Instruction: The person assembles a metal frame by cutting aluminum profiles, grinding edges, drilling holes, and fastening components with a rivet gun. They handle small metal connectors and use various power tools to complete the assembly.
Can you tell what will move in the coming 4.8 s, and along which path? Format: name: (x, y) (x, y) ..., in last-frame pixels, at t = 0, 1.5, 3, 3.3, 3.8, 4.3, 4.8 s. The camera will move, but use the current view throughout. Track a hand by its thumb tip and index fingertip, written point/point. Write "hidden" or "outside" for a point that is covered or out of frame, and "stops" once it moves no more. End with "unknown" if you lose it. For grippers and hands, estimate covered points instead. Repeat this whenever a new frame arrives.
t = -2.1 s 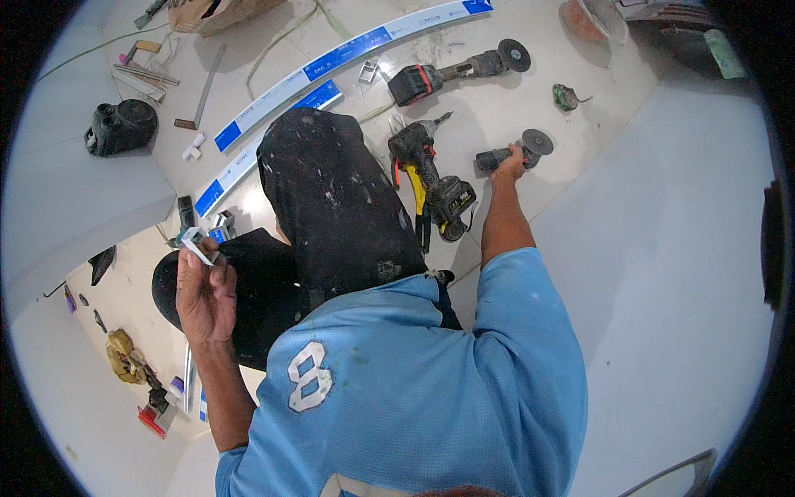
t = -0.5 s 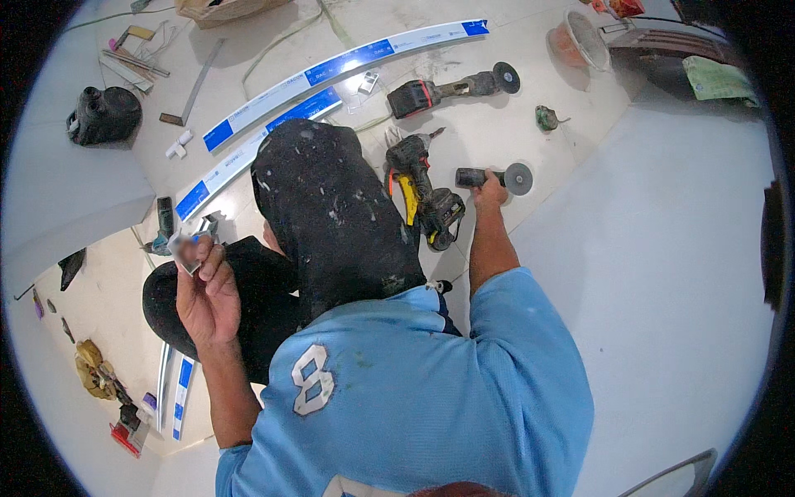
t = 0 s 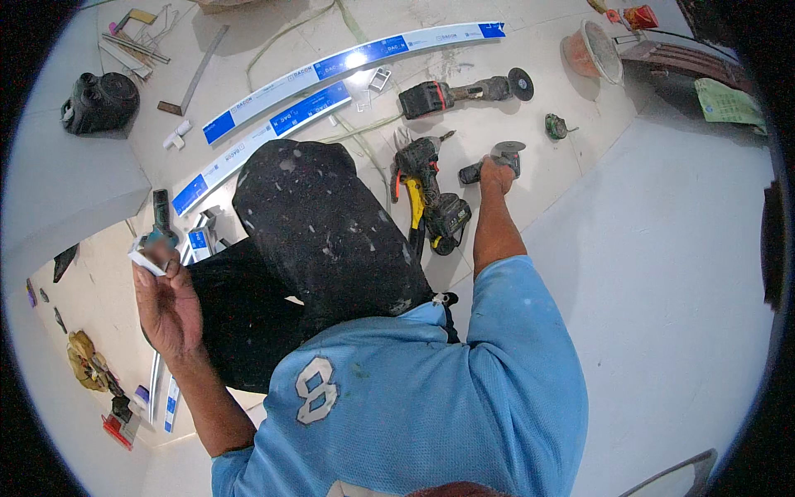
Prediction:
small aluminum angle bracket: (152, 256) (156, 267) (207, 228) (218, 223) (212, 230) (217, 239) (222, 206)
black cordless impact driver: (431, 189) (464, 166) (430, 202) stops
orange-handled pliers: (396, 171) (396, 171) (310, 194) (308, 188) (309, 195) (316, 201) (311, 186)
left hand: (140, 275)/(148, 245) (146, 279)/(156, 262) (185, 232)/(205, 229) (196, 231)/(218, 222) (189, 238)/(212, 226) (192, 240)/(222, 233) (208, 218)/(232, 209)
right hand: (482, 158)/(498, 170) (453, 169)/(466, 161) (319, 241)/(329, 202) (315, 233)/(326, 194) (307, 238)/(330, 206) (311, 243)/(315, 201) (312, 216)/(322, 187)

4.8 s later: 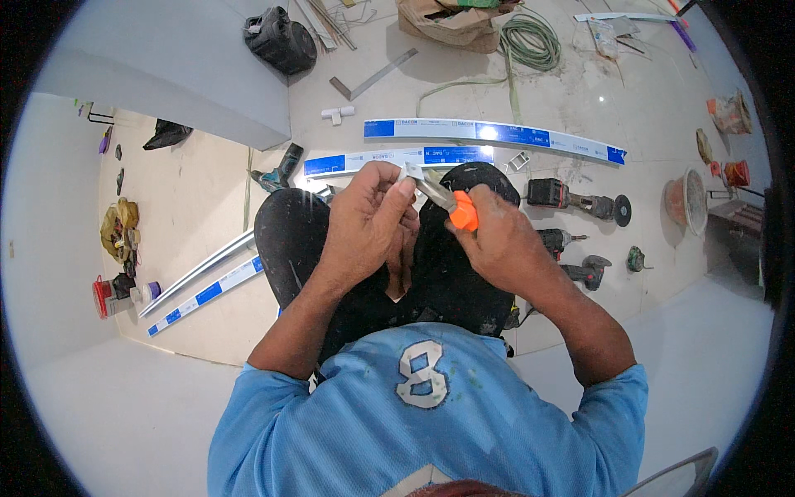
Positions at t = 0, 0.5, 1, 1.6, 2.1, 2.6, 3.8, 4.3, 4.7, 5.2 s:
small aluminum angle bracket: (411, 178) (397, 173) (394, 180) (379, 192) (382, 205) (384, 202) (386, 212) (405, 192) (361, 163) (407, 129)
orange-handled pliers: (460, 209) (475, 201) (434, 232) (411, 263) (408, 279) (414, 275) (416, 279) (445, 268) (524, 231) (547, 211)
left hand: (403, 177)/(411, 185) (373, 160)/(411, 174) (360, 170)/(410, 170) (350, 205)/(391, 187) (350, 219)/(392, 205) (353, 212)/(394, 203) (366, 218)/(399, 205) (380, 198)/(403, 185) (360, 157)/(372, 160) (405, 137)/(408, 134)
right hand: (459, 227)/(475, 211) (468, 223)/(486, 209) (434, 247)/(418, 269) (421, 274)/(390, 305) (416, 300)/(385, 310) (406, 293)/(396, 307) (417, 302)/(394, 309) (431, 289)/(432, 288) (515, 237)/(524, 243) (534, 231)/(538, 217)

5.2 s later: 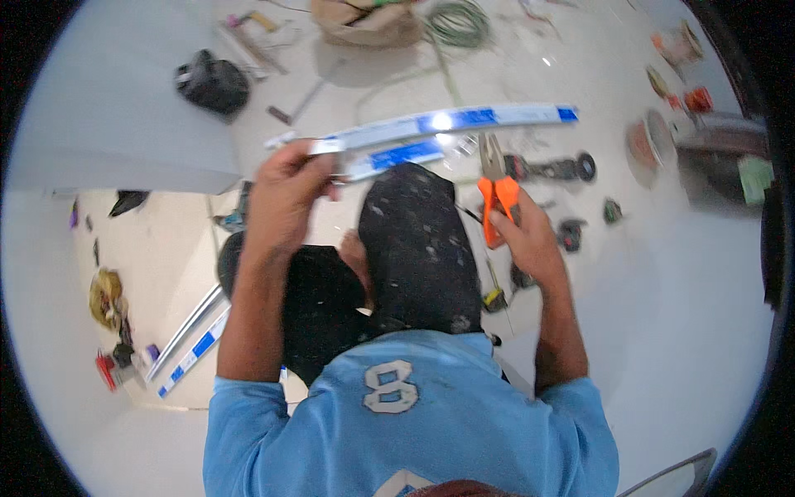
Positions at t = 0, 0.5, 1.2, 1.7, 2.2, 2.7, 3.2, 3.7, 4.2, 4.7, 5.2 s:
small aluminum angle bracket: (328, 152) (347, 186) (287, 196) (227, 169) (217, 213) (237, 255) (250, 261) (256, 261) stops
black cordless impact driver: (522, 273) (522, 273) (522, 273) (531, 236) (537, 234) (527, 226) (317, 318) (301, 296) (294, 299) stops
orange-handled pliers: (498, 190) (405, 248) (342, 249) (259, 224) (230, 274) (247, 308) (251, 311) stops
left hand: (327, 160)/(331, 156) (338, 184)/(361, 163) (368, 263)/(383, 229) (282, 219)/(285, 222) (257, 279)/(255, 288) (272, 311)/(269, 329) (276, 320)/(270, 337) (272, 329)/(265, 337) stops
right hand: (488, 215)/(491, 199) (418, 276)/(401, 257) (350, 301)/(345, 267) (515, 220)/(519, 219) (530, 222)/(541, 210) (519, 253)/(527, 202) (379, 320)/(345, 260) (369, 313)/(336, 268) (362, 315)/(325, 257) (358, 313)/(322, 267) (352, 310)/(320, 261)

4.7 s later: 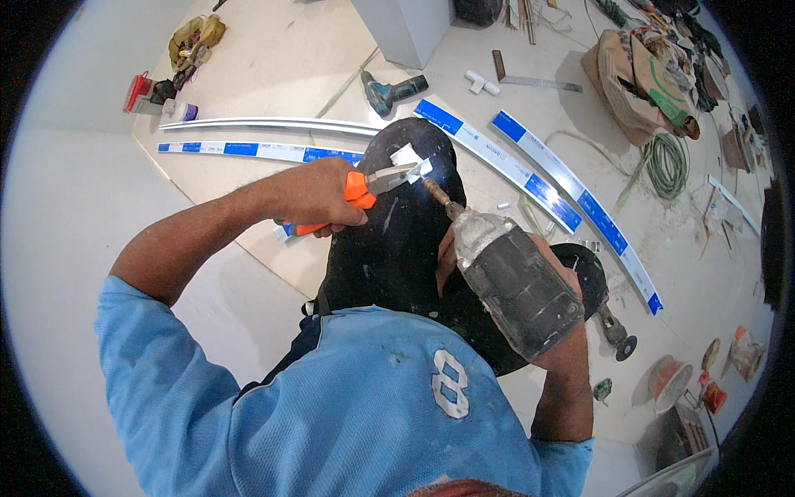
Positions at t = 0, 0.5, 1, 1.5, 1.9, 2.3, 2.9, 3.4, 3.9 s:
small aluminum angle bracket: (414, 164) (414, 164) (415, 165) (416, 166) (419, 169) (422, 168) (424, 167) (419, 163) (370, 30)
black cordless impact driver: (512, 285) (506, 284) (503, 286) (507, 291) (504, 289) (481, 301) (469, 317) (566, 334) (599, 351)
orange-handled pliers: (358, 190) (359, 191) (359, 191) (360, 191) (362, 192) (364, 192) (368, 191) (364, 188) (348, 81)
left hand: (359, 225)/(344, 220) (360, 223)/(343, 219) (360, 224)/(345, 216) (360, 225)/(343, 216) (360, 225)/(344, 214) (365, 224)/(350, 214) (364, 223)/(351, 218) (363, 222)/(346, 220) (376, 96)/(361, 104)
right hand: (477, 312)/(491, 249) (477, 305)/(493, 243) (479, 302)/(494, 240) (483, 301)/(497, 233) (483, 299)/(497, 231) (484, 295)/(502, 215) (480, 296)/(509, 214) (592, 313)/(600, 266) (605, 335)/(617, 333)

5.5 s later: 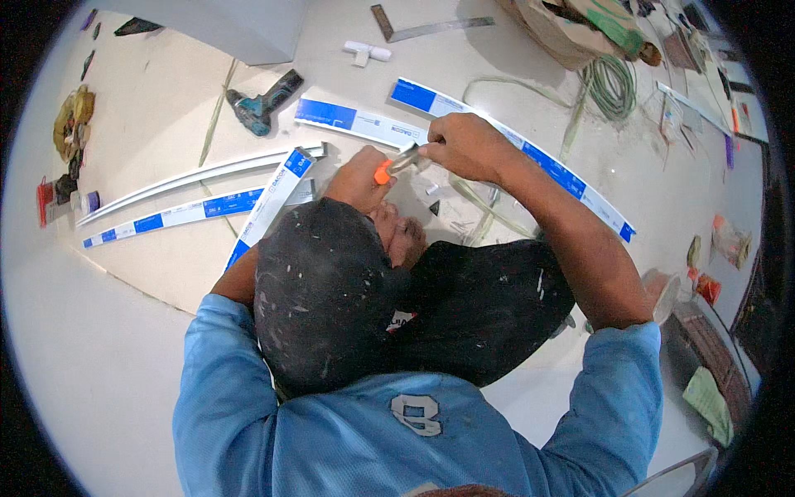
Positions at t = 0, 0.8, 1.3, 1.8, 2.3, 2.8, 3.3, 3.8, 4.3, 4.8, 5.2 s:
small aluminum angle bracket: (420, 149) (478, 140) (495, 113) (524, 119) (421, 259) (358, 269) (452, 252) (526, 309) (573, 244) (605, 268) (593, 232)
orange-handled pliers: (383, 173) (365, 184) (345, 177) stops
short aluminum profile with blue-white film: (268, 206) (268, 206) (255, 212) (205, 225) (240, 238) (253, 310) (229, 350) (282, 378) (312, 383) (227, 253) (270, 223)
left hand: (391, 181)/(383, 165) (366, 197)/(357, 184) (293, 176)/(272, 151) (190, 290)/(172, 170) (253, 321)/(199, 234) (302, 367)/(263, 194) (305, 405)/(289, 208) (348, 425)/(352, 307) (397, 395)/(395, 284) (283, 151)/(264, 105) (358, 192)/(343, 181)
right hand: (425, 154)/(439, 144) (474, 129)/(482, 132) (499, 101)/(503, 104) (538, 105)/(543, 109) (460, 265)/(428, 187) (475, 314)/(402, 184) (601, 254)/(464, 152) (582, 319)/(571, 223) (585, 278)/(620, 151) (601, 293)/(673, 200) (577, 252)/(635, 191)

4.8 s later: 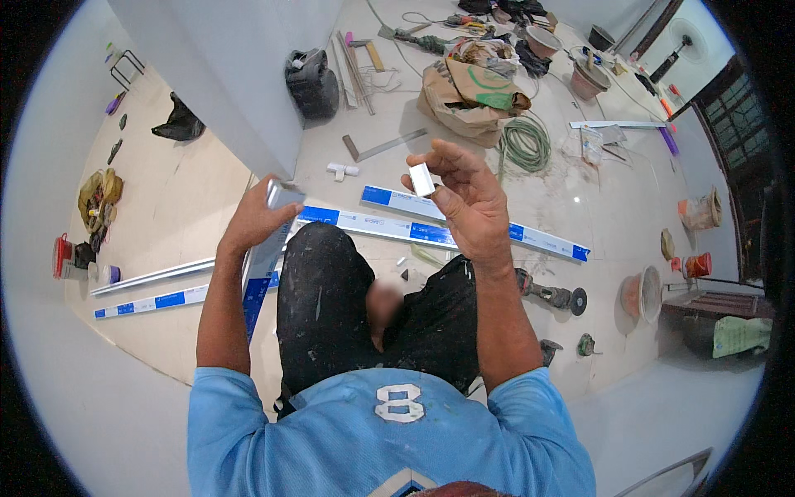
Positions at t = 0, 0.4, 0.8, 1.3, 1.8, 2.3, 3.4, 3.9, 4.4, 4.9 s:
small aluminum angle bracket: (422, 180) (442, 190) (449, 193) (446, 194) (562, 246) (493, 214) (437, 216) (461, 255) (463, 290) (459, 293)
black cordless impact driver: hidden hidden hidden hidden (499, 332) (499, 332) (498, 344) (534, 324) (485, 322) (478, 321)
short aluminum profile with blue-white film: (265, 255) (287, 258) (301, 260) (315, 262) stops
left hand: (300, 206)/(288, 187) (347, 274)/(335, 269) (359, 297)/(349, 297) (328, 184)/(327, 183) (421, 221)/(418, 216) (469, 224)/(491, 204) (429, 214)/(443, 211) (453, 252)/(461, 252) (454, 288)/(458, 286) (454, 289)/(458, 289)
right hand: (432, 193)/(435, 143) (441, 204)/(454, 163) (448, 208)/(467, 172) (447, 206)/(461, 181) (560, 254)/(576, 244) (488, 218)/(498, 218) (491, 336)/(508, 335) (504, 333)/(517, 312) (467, 325)/(469, 315) (461, 324)/(466, 317)

